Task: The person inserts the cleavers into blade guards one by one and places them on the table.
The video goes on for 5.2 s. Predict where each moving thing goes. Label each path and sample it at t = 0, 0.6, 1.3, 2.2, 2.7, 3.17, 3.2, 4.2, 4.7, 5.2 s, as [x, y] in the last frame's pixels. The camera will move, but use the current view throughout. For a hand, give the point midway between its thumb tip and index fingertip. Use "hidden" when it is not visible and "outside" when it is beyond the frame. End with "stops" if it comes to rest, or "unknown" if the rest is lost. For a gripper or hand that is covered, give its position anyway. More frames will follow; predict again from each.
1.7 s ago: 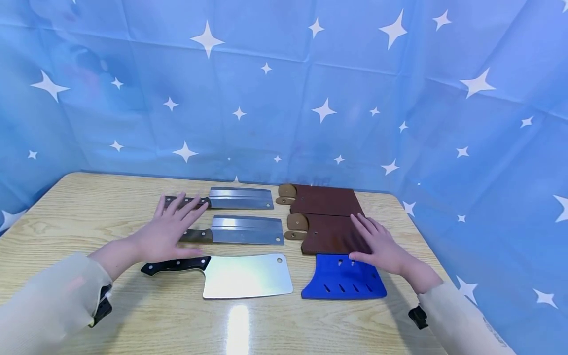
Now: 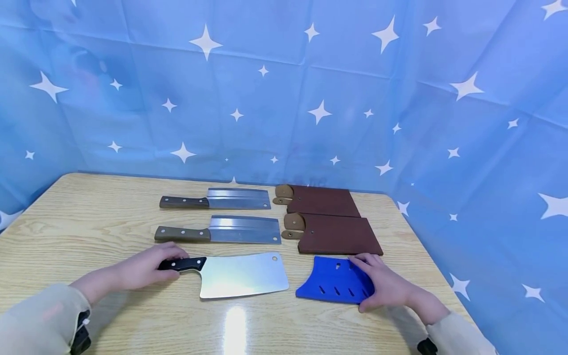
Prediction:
black-handled cleaver: [217, 271] [213, 247] [228, 236] [229, 238] [230, 244] [233, 252] [233, 254] [235, 259] [247, 255] [247, 256]
blue plastic blade guard: [340, 281] [339, 281] [327, 258] [326, 259] [327, 261] [326, 257] [327, 258] [320, 266] [306, 261] [304, 262]
left hand: [193, 267] [186, 248] [202, 237] [201, 241] [205, 248] [207, 253] [207, 253] [212, 254] [223, 251] [223, 251]
right hand: [359, 283] [357, 280] [345, 260] [345, 261] [345, 263] [347, 259] [348, 259] [341, 263] [327, 259] [324, 261]

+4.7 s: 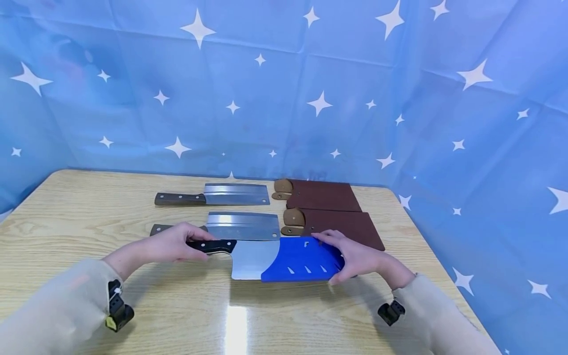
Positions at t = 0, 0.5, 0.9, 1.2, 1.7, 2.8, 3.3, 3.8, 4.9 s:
black-handled cleaver: [246, 254] [245, 255] [245, 255] [255, 259] [256, 260] [259, 271] stops
blue plastic blade guard: [306, 259] [305, 260] [303, 261] [293, 267] [293, 267] [295, 281] stops
left hand: [220, 250] [221, 251] [220, 250] [233, 254] [233, 255] [218, 269] [213, 249] [203, 229] [186, 235]
right hand: [327, 257] [325, 259] [324, 260] [312, 264] [313, 265] [313, 281] [317, 267] [334, 224] [350, 236]

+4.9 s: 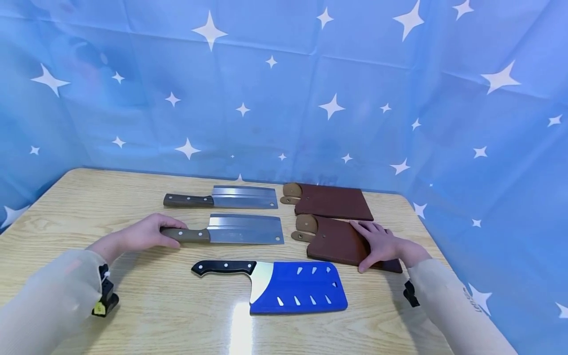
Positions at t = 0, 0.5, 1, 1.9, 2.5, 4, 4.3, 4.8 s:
cleaver with light wooden handle: [222, 230] [223, 226] [230, 221] [228, 221] [239, 223] [268, 220] [268, 219] [260, 224]
brown leather cleaver sheath: [344, 244] [343, 242] [338, 234] [336, 233] [325, 231] [307, 225] [305, 227] [298, 226]
left hand: [193, 238] [191, 233] [198, 228] [195, 228] [207, 229] [246, 225] [248, 226] [255, 226]
right hand: [361, 244] [360, 243] [355, 236] [351, 235] [342, 230] [321, 225] [320, 226] [312, 225]

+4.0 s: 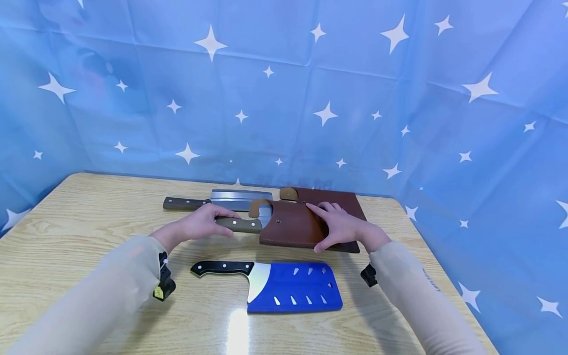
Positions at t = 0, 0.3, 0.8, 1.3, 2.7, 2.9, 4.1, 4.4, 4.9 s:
cleaver with light wooden handle: [265, 221] [265, 220] [258, 225] [252, 231] [246, 241] stops
brown leather cleaver sheath: [303, 226] [301, 227] [294, 227] [289, 232] [285, 244] stops
left hand: [244, 226] [246, 227] [253, 226] [249, 233] [220, 204] [214, 201] [199, 208] [199, 208] [198, 202]
right hand: [317, 226] [315, 227] [308, 226] [302, 232] [320, 202] [326, 198] [338, 211] stops

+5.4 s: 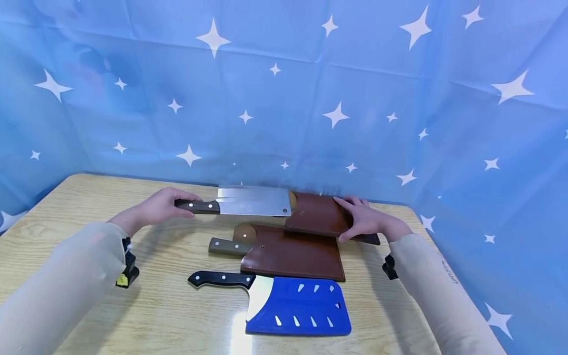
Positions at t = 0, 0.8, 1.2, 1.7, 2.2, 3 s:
cleaver with dark wooden handle: [230, 203] [240, 209] [248, 209] [258, 207] [263, 206] [255, 207]
brown leather cleaver sheath: [325, 216] [316, 215] [312, 213] [305, 211] [300, 210] [292, 207]
left hand: [204, 208] [215, 213] [224, 213] [233, 212] [241, 211] [252, 209]
right hand: [344, 217] [337, 216] [332, 213] [327, 212] [320, 210] [312, 209]

